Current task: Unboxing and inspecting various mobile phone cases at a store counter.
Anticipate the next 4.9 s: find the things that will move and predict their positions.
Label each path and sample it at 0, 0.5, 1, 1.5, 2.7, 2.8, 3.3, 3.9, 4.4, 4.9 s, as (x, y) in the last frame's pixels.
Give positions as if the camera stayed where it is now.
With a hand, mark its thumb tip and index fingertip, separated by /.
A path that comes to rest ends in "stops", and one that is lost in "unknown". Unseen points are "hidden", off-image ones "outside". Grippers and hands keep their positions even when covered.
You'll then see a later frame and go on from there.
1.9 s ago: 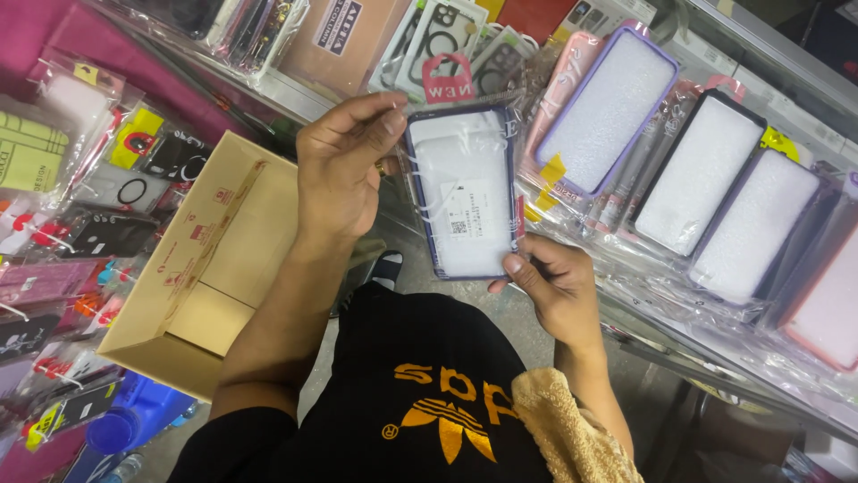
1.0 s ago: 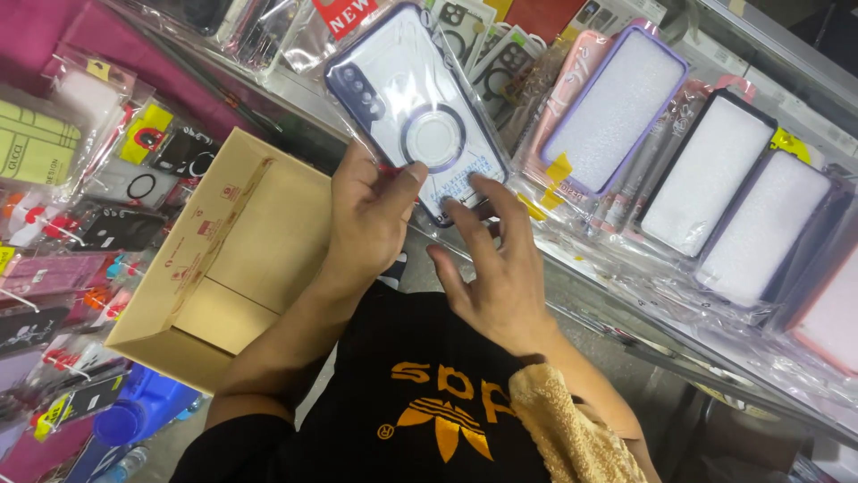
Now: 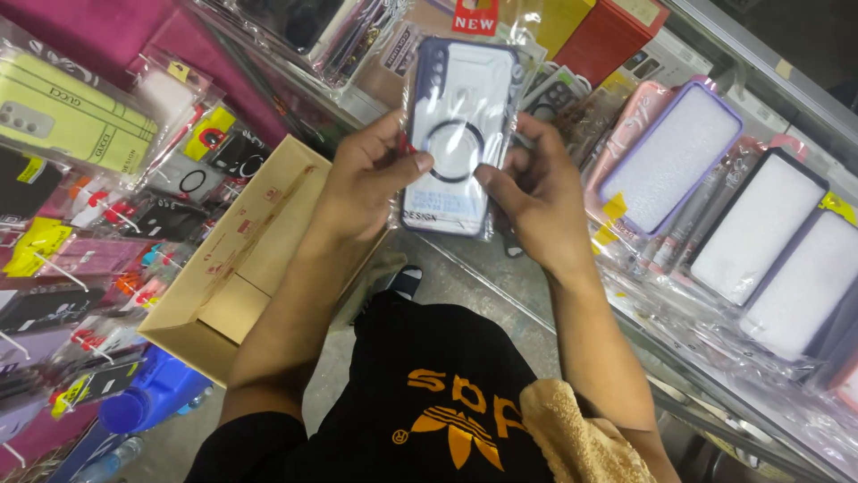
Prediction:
navy ring phone case in plastic wrap: (457, 137) (341, 20) outside outside outside stops
purple phone case with pink bows: (670, 157) (670, 157) (670, 157) (670, 157) (670, 157) (670, 157) (670, 157) (670, 157) (676, 166) (703, 161)
white foam insert: (670, 157) (670, 157) (670, 157) (670, 157) (670, 157) (670, 157) (670, 157) (670, 157) (677, 167) (704, 162)
left hand: (430, 162)/(440, 117) (298, 120)/(273, 50) (203, 30)/outside (208, 34)/(231, 0) (294, 96)/(259, 74) (268, 72)/(243, 55) (236, 62)/(206, 50) (653, 190)/(666, 171) (699, 182)/(703, 128) (699, 190)/(705, 154)
right hand: (481, 172)/(504, 121) (370, 49)/(384, 27) outside (301, 9)/outside (364, 50)/(409, 35) (370, 27)/(415, 23) (342, 32)/(396, 22) (679, 323)/(701, 304) (746, 251)/(810, 220) (743, 236)/(821, 212)

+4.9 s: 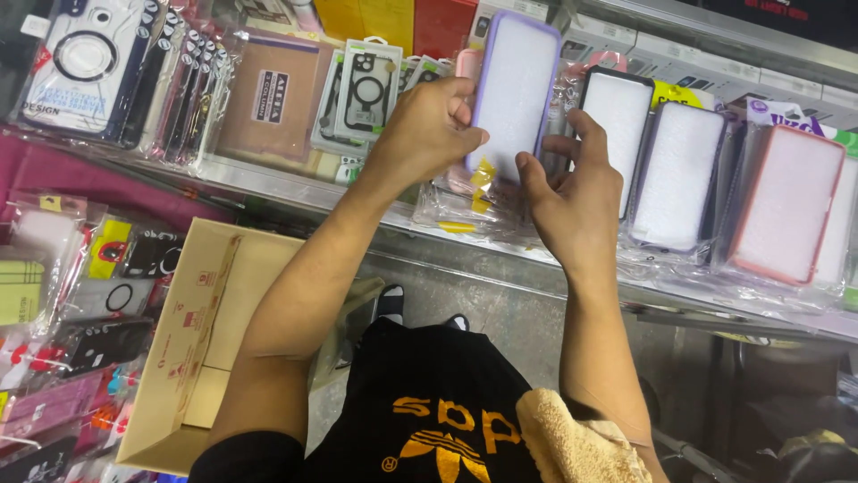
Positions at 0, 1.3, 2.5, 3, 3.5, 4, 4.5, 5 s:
purple phone case with pink bows: (513, 99) (437, 145) (514, 100) (515, 102) (516, 109) (521, 102) (488, 97) (490, 96)
white foam insert: (515, 99) (424, 155) (515, 100) (517, 102) (518, 106) (535, 93) (650, 70) (776, 85)
left hand: (484, 136)/(477, 102) (465, 178)/(470, 136) (461, 148)/(501, 100) (444, 125)/(514, 121) (448, 138)/(507, 134) (456, 126)/(502, 140) (422, 107)/(507, 106) (423, 107)/(506, 102)
right hand: (524, 161)/(573, 113) (494, 211)/(532, 128) (528, 190)/(556, 150) (488, 213)/(534, 148) (473, 228)/(503, 157) (500, 199)/(514, 148) (690, 126)/(784, 86) (776, 128)/(792, 100)

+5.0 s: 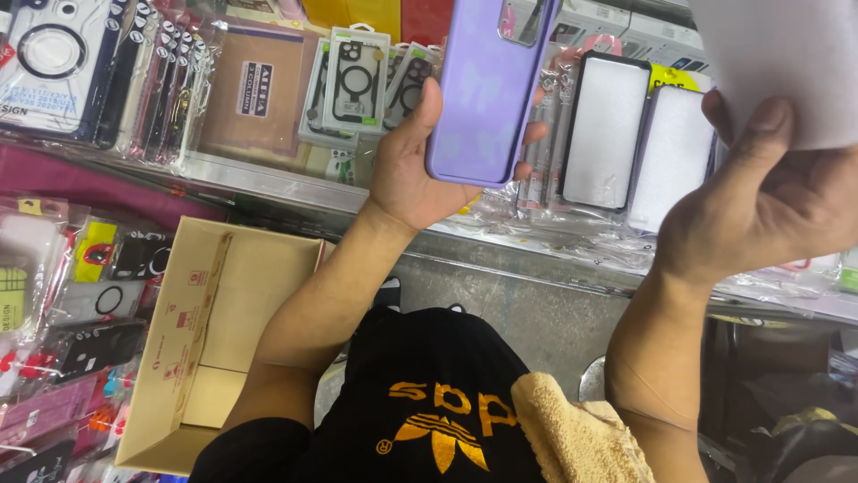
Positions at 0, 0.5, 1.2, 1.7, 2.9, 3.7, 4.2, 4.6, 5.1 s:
purple phone case with pink bows: (491, 78) (465, 72) (485, 74) (523, 114) (482, 143) (513, 157) (515, 166) (538, 152) (623, 197)
white foam insert: (784, 60) (769, 91) (524, 110) (527, 114) (754, 155) (517, 157) (519, 161) (497, 114) (611, 143)
left hand: (424, 84)/(508, 79) (383, 109)/(495, 74) (419, 79)/(499, 79) (449, 149)/(541, 127) (471, 220)/(426, 121) (445, 201)/(533, 146) (464, 223)/(515, 182) (492, 197)/(514, 169) (412, 160)/(410, 142)
right hand: (786, 96)/(802, 68) (727, 179)/(782, 132) (511, 206)/(514, 191) (512, 223)/(493, 184) (768, 258)/(810, 224) (507, 254)/(501, 236) (468, 281)/(504, 212) (565, 236)/(580, 213) (636, 256)/(620, 227)

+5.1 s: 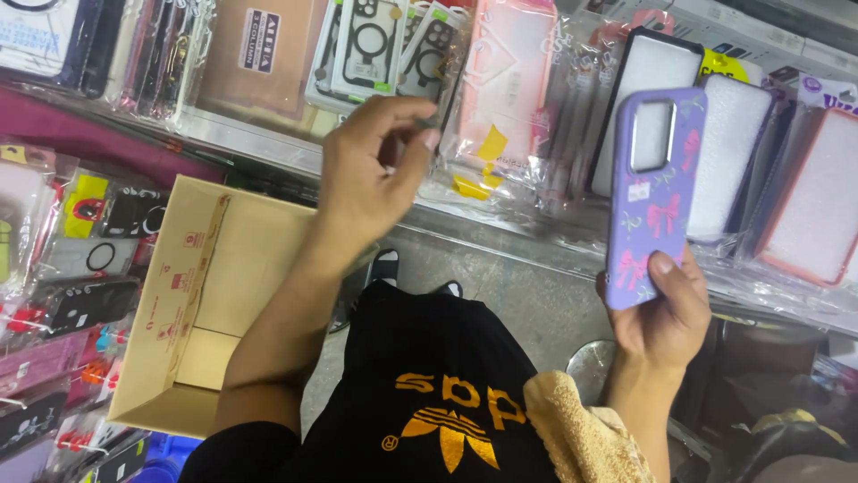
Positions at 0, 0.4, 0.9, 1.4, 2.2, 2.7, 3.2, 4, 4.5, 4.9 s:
purple phone case with pink bows: (656, 196) (656, 197) (637, 179) (625, 158) (570, 172) (535, 155) (537, 151) (690, 122) (745, 162) (691, 90)
white foam insert: (650, 136) (614, 148) (580, 140) (567, 118) (513, 138) hidden hidden (604, 75) hidden hidden
clear plastic sleeve with yellow tape: (504, 91) (488, 82) (466, 79) (433, 83) (421, 112) (409, 133) (367, 86) (436, 117) (449, 100) (541, 104)
left hand: (433, 136)/(432, 115) (450, 163)/(430, 110) (406, 137)/(416, 129) (412, 176)/(413, 168) (400, 173)/(388, 96) (422, 193)/(349, 99) (381, 150)/(258, 59) (419, 166)/(395, 60) (417, 132)/(410, 67) (478, 158)/(528, 84)
right hand: (662, 260)/(647, 227) (669, 261)/(679, 242) (656, 234)/(663, 200) (633, 213)/(652, 175) (578, 221)/(603, 206) (556, 201)/(576, 176) (555, 199)/(573, 177) (726, 213)/(718, 209) (777, 226)/(806, 207) (629, 154)/(637, 141)

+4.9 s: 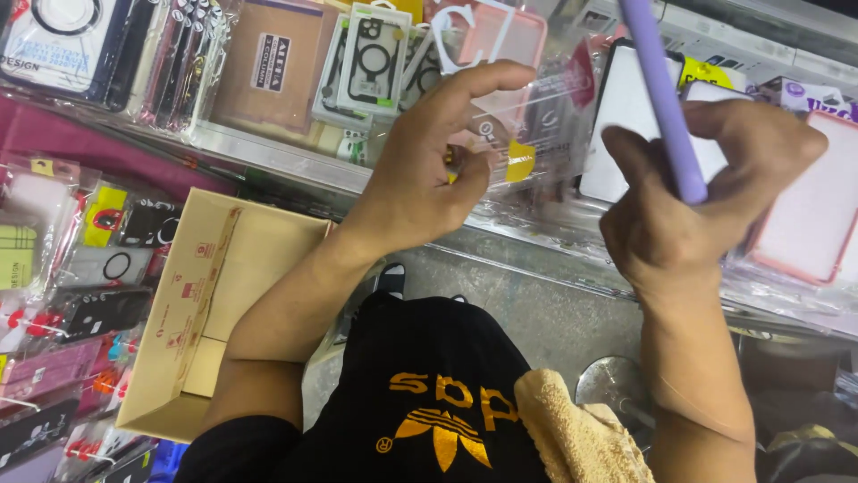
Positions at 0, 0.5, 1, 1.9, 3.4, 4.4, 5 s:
purple phone case with pink bows: (662, 87) (603, 63) (716, 54) (623, 78) stops
white foam insert: hidden hidden (718, 48) (624, 76) stops
clear plastic sleeve with yellow tape: (516, 97) (525, 100) (452, 55) (495, 91) (468, 95) (513, 87) (467, 100)
left hand: (470, 159)/(513, 87) (518, 131)/(530, 41) (435, 91)/outside (477, 146)/(474, 56) (428, 102)/(415, 9) (458, 149)/(436, 55) (453, 171)/(409, 88)
right hand: (611, 150)/(616, 136) (608, 136)/(602, 111) (704, 158)/(692, 122) (606, 151)/(612, 125) (508, 193)/(523, 201) (520, 167)/(550, 149) (480, 179)/(540, 107)

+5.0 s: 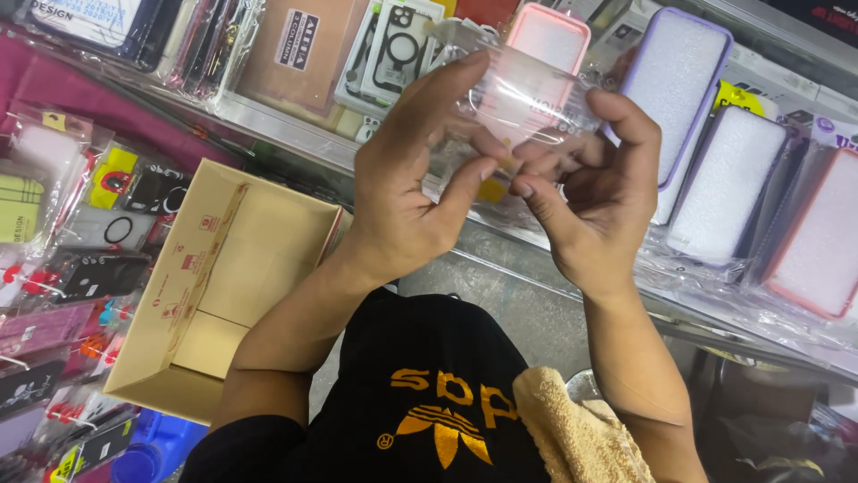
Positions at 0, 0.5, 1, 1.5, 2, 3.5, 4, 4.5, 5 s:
purple phone case with pink bows: (669, 97) (669, 97) (673, 79) (644, 105) (585, 176) (561, 145) (588, 148) (563, 161) (549, 162)
white foam insert: (670, 94) (670, 94) (671, 72) (648, 103) (593, 172) (565, 148) (591, 148) (566, 161) (552, 162)
clear plastic sleeve with yellow tape: (520, 97) (445, 59) (470, 56) (495, 50) (530, 53) (550, 40) (550, 22) (496, 44) (510, 49)
left hand: (495, 168)/(469, 78) (426, 113)/(371, 29) (459, 86)/(425, 5) (473, 81)/outside (522, 115)/(476, 31) (559, 157)/(435, 73) (502, 150)/(453, 54) (399, 68)/outside (477, 19)/outside
right hand: (518, 179)/(591, 112) (665, 120)/(795, 53) (624, 129)/(709, 60) (637, 196)/(689, 64) (598, 283)/(610, 133) (501, 258)/(596, 138) (513, 253)/(620, 144) (508, 252)/(592, 160) (498, 244)/(590, 159)

